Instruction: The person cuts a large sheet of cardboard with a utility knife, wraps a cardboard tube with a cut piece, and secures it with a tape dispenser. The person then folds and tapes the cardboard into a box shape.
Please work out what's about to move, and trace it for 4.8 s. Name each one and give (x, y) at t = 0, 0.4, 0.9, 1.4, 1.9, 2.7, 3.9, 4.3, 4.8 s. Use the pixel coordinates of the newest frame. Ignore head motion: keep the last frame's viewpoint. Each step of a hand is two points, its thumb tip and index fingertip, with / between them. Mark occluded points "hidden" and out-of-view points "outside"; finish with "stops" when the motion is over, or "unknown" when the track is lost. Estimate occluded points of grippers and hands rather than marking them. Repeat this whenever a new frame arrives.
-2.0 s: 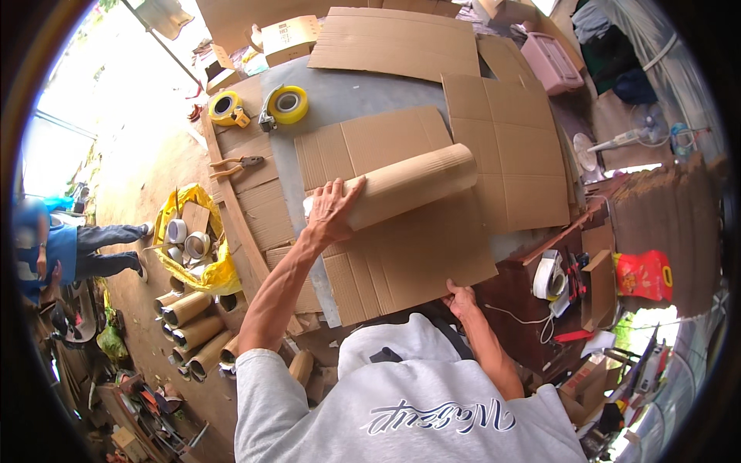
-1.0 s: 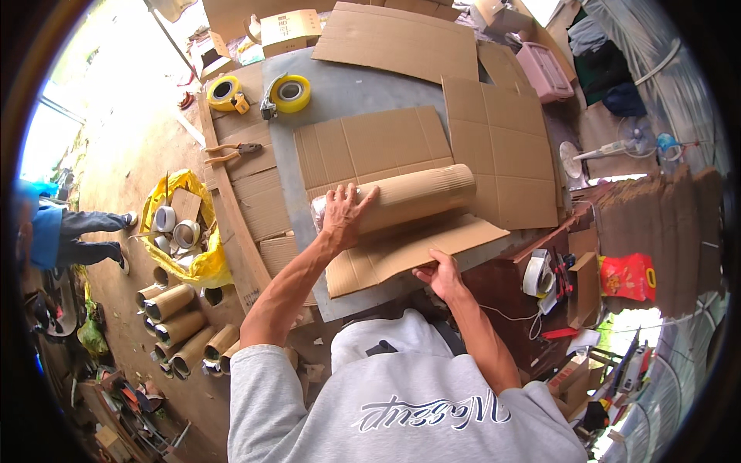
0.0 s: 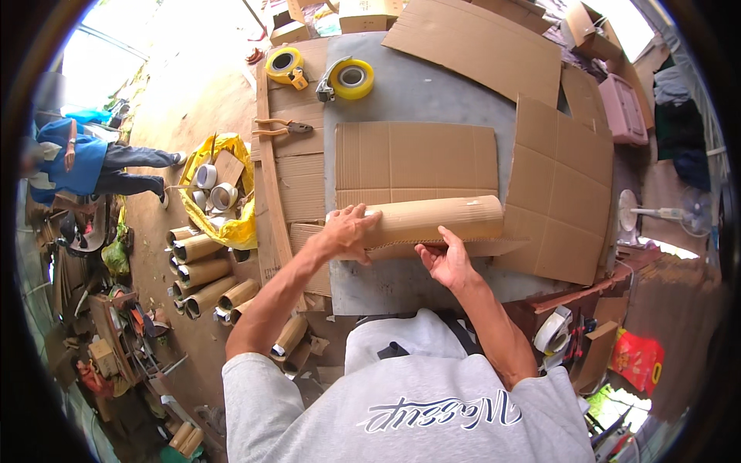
cardboard tube: (417, 221) (419, 230) (415, 230) (377, 224) (344, 218) (338, 234) hidden hidden hidden
creased cardboard sheet: (417, 183) (418, 190) (410, 187) (399, 217) (400, 217) (403, 218) (421, 228) (438, 234) (429, 230)
left hand: (366, 264)/(377, 214) (364, 262)/(384, 223) (367, 263)/(387, 231) (352, 253)/(341, 243) (361, 228)/(339, 199) (341, 242)/(322, 222) (313, 219)/(302, 204) (343, 230)/(334, 199) (369, 247)/(375, 220)
right hand: (437, 230)/(423, 240) (414, 156)/(420, 136) (415, 140)/(415, 124) (415, 253)/(405, 211) (421, 250)/(407, 209) (418, 248)/(409, 225) (402, 246)/(393, 228) (392, 241)/(392, 233) (435, 234)/(448, 225)

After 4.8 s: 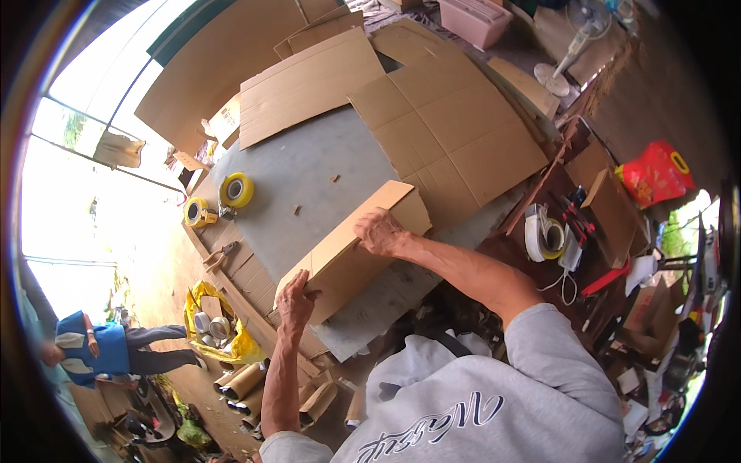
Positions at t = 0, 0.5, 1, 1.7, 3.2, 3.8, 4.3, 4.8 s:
creased cardboard sheet: (351, 249) (354, 265) (365, 259) (352, 255) (357, 250) (339, 248) stops
white tape dispenser: (543, 234) (543, 234) (543, 234) (537, 229) (396, 281) (382, 291) (381, 292) (367, 282)
left hand: (318, 294)/(306, 273) (323, 277)/(318, 263) (337, 265)/(333, 251) (345, 258)/(340, 245) (353, 266)/(356, 245) (354, 277)/(358, 269) (356, 273)/(355, 272) (338, 241)/(337, 251)
right hand: (358, 248)/(361, 234) (350, 256)/(350, 250) (476, 243)/(482, 233) (520, 231)/(536, 224) (399, 295)/(393, 282) (381, 305)/(384, 289) (378, 306)/(383, 290) (365, 286)/(373, 287)

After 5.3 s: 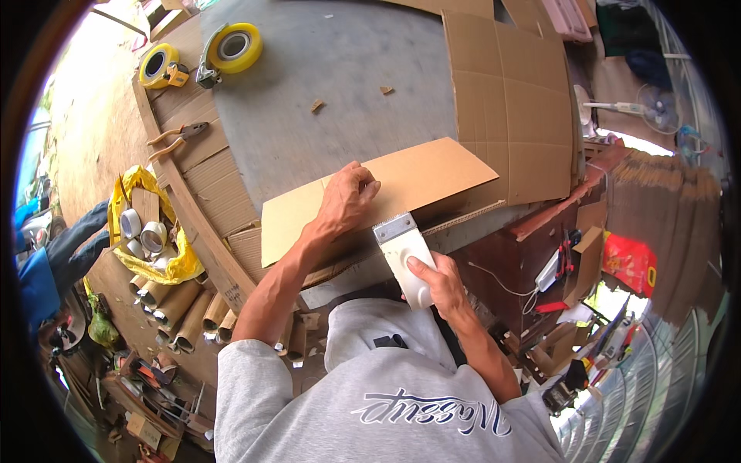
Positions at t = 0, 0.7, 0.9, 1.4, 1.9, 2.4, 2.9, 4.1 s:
creased cardboard sheet: (382, 199) (382, 203) (381, 202) (380, 200) (385, 204) (386, 210) (393, 208) (397, 237)
white tape dispenser: (405, 258) (408, 258) (408, 257) (412, 260) (412, 282) (403, 269) (402, 262) (450, 294)
left hand: (377, 185)/(366, 188) (377, 199)/(378, 182) (362, 231)/(388, 202) (364, 231)/(373, 200) (364, 228)/(370, 199) (364, 226)/(373, 196) (397, 222)/(391, 199) (450, 260)/(445, 242)
right hand: (411, 259)/(405, 264) (411, 255)/(406, 262) (410, 252)/(406, 259) (419, 250)/(408, 263) (423, 285)/(415, 284) (410, 261)/(410, 278) (401, 252)/(405, 269) (450, 315)/(458, 294)

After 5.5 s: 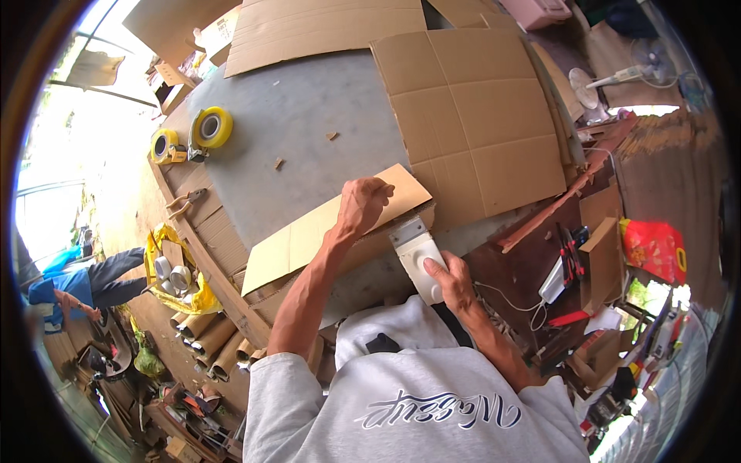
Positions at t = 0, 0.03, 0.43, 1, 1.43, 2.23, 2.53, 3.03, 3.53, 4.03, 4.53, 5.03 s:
creased cardboard sheet: (339, 231) (339, 231) (340, 230) (339, 230) (338, 229) (339, 235) (338, 232) (340, 232) (342, 227) (339, 242) (341, 254) (313, 282)
white tape dispenser: (419, 258) (418, 257) (416, 265) (414, 263) (413, 259) (423, 277) (418, 262) (430, 257) (442, 286) (421, 286) (380, 315) (331, 347)
left hand: (385, 190)/(386, 194) (385, 189)/(386, 193) (373, 182)/(372, 188) (385, 198)/(378, 196) (381, 228)/(392, 198) (389, 237)/(390, 193) (389, 232)/(389, 189) (406, 216)/(398, 197) (359, 232)/(343, 227) (289, 280)/(276, 265) (307, 288)/(292, 290) (292, 321)/(295, 300)
right hand: (426, 260)/(427, 266) (426, 260)/(427, 266) (426, 266)/(426, 272) (421, 264)/(421, 269) (420, 258)/(421, 264) (428, 269)/(429, 280) (420, 249)/(430, 265) (422, 239)/(425, 245) (441, 276)/(447, 285) (421, 285)/(426, 285) (383, 319)/(388, 309) (335, 361)/(345, 344)

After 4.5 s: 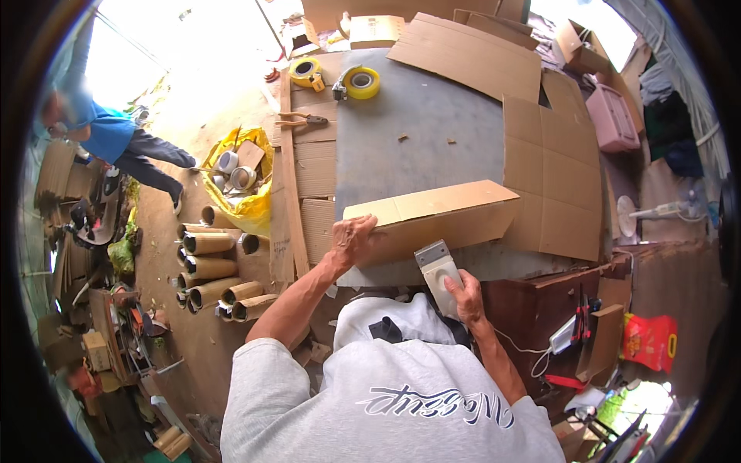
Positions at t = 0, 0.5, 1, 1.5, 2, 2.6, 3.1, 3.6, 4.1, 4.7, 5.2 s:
creased cardboard sheet: (428, 219) (415, 214) (406, 213) (406, 213) (416, 216) (422, 216) (411, 213) (417, 219) (422, 222) (428, 223) (434, 219)
white tape dispenser: (441, 278) (396, 277) (367, 283) (375, 275) (373, 274) (375, 274) (371, 270) (373, 291) (373, 292) (385, 285) (391, 289)
left hand: (383, 233)/(369, 227) (377, 236)/(383, 225) (356, 246)/(359, 254) (360, 197)/(359, 197) (365, 216)/(364, 213) (363, 213)/(362, 202) (362, 244)/(368, 218) (369, 245)/(376, 223) (356, 241)/(372, 218) (382, 246)/(382, 223) (385, 241)/(387, 220)
right hand: (446, 278)/(445, 280) (398, 288)/(407, 283) (368, 291)/(379, 287) (379, 273)/(380, 283) (379, 269)/(377, 283) (378, 268)/(378, 281) (374, 264)/(373, 279) (375, 286)/(377, 298) (374, 286)/(381, 297) (387, 275)/(392, 290) (389, 267)/(400, 280)

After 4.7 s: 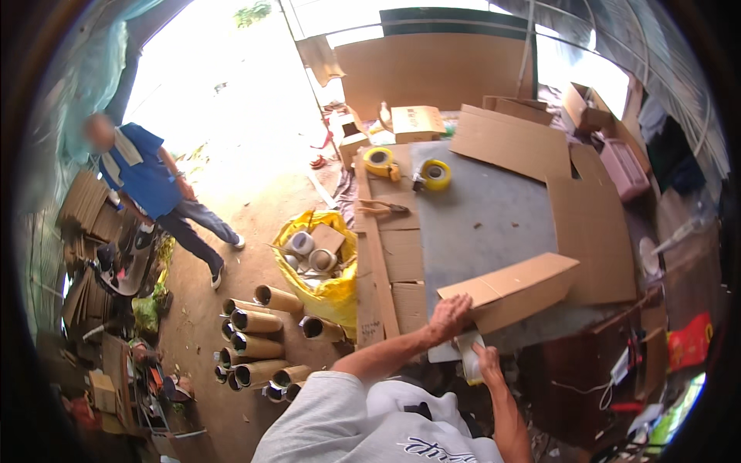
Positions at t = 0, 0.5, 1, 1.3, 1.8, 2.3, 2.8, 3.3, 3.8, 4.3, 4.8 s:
white tape dispenser: (471, 355) (480, 357) (459, 369) (491, 372) (507, 375) (509, 334) (506, 329) (506, 333) (507, 341) (494, 339) (509, 342)
left hand: (469, 320)/(468, 299) (469, 316)/(471, 297) (463, 314)/(462, 299) (460, 314)/(458, 301) (513, 346)/(508, 351) (492, 280)/(492, 282) (485, 282)/(483, 282) (463, 282)/(463, 276) (483, 304)/(489, 285) (474, 309)/(483, 289) (498, 303)/(492, 291)
right hand: (474, 346)/(477, 359) (478, 338)/(485, 348) (455, 365)/(468, 369) (497, 377)/(495, 374) (512, 383)/(515, 373) (519, 336)/(513, 344) (515, 331)/(512, 340) (514, 328)/(507, 341) (513, 334)/(509, 347) (497, 330)/(497, 342) (511, 323)/(507, 337)

